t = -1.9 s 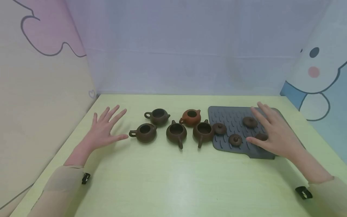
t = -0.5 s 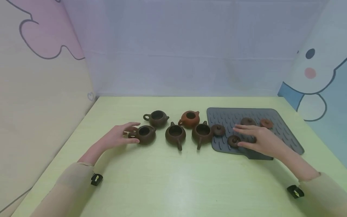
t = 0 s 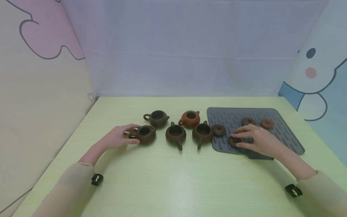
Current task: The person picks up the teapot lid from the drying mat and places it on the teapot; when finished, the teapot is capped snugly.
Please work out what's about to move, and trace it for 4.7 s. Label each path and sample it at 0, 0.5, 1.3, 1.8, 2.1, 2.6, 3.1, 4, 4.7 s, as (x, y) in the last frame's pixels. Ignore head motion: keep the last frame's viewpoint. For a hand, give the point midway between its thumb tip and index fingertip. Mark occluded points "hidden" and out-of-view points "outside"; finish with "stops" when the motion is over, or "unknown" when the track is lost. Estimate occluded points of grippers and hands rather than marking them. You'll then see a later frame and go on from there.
small dark brown teapot lid: (234, 141) (234, 141) (228, 131) (219, 129) (210, 126) (192, 126) (175, 126) (153, 124) (144, 126)
right hand: (234, 141) (234, 141) (230, 132) (221, 129) (213, 126) (193, 126) (176, 127) (153, 126) (143, 125)

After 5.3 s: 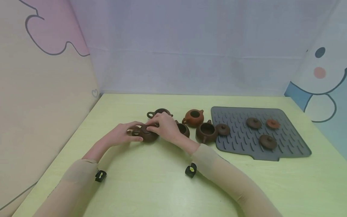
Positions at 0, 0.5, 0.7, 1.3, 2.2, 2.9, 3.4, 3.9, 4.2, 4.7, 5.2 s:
dark brown teapot lid: (223, 130) (223, 130) (223, 130) (223, 130) (223, 130) (223, 130) (223, 130) (223, 130) (222, 129) (222, 128) (218, 121)
left hand: (143, 133) (143, 133) (143, 133) (144, 130) (163, 128) (172, 129) (173, 130) unknown
right hand: (145, 127) (148, 125) (151, 124) (165, 123) (192, 123) (213, 119) (222, 118) (223, 125) (223, 128) (223, 125) (220, 119)

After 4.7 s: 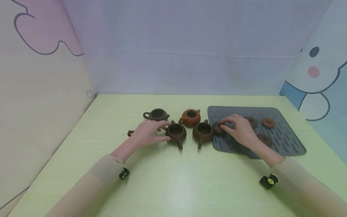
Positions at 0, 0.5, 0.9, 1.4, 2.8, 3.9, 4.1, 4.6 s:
dark brown teapot lid: (219, 128) (215, 121) (205, 120) (189, 122) (175, 128) (176, 128) (176, 128) hidden
left hand: (170, 132) (170, 132) (170, 132) (170, 132) (170, 132) (176, 128) (182, 127) (195, 127)
right hand: (220, 125) (217, 119) (207, 118) (191, 120) (175, 128) (203, 118) (209, 116) (230, 116)

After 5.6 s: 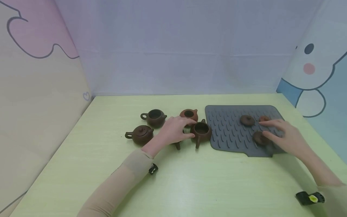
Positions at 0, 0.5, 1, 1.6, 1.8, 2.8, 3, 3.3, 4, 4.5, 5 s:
wide dark brown teapot lid: (261, 138) (261, 138) (258, 136) (239, 129) (233, 128) (204, 126) (202, 127) stops
right hand: (260, 128) (262, 135) (259, 134) (240, 128) (234, 127) (205, 124) (203, 124) (201, 125) stops

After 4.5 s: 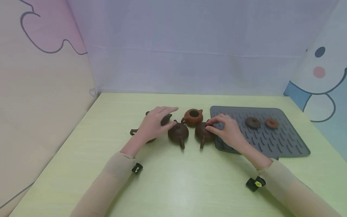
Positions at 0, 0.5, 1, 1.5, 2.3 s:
left hand: (176, 116) (157, 112) (151, 111) (153, 115) (153, 115)
right hand: (206, 127) (206, 127) (206, 127) (206, 127) (218, 122)

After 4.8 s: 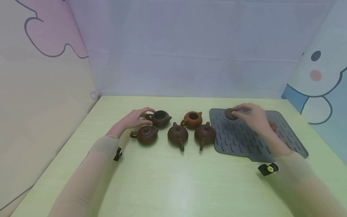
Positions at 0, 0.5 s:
dark gray-brown teapot lid: (232, 113) (209, 106)
right hand: (232, 111) (209, 103)

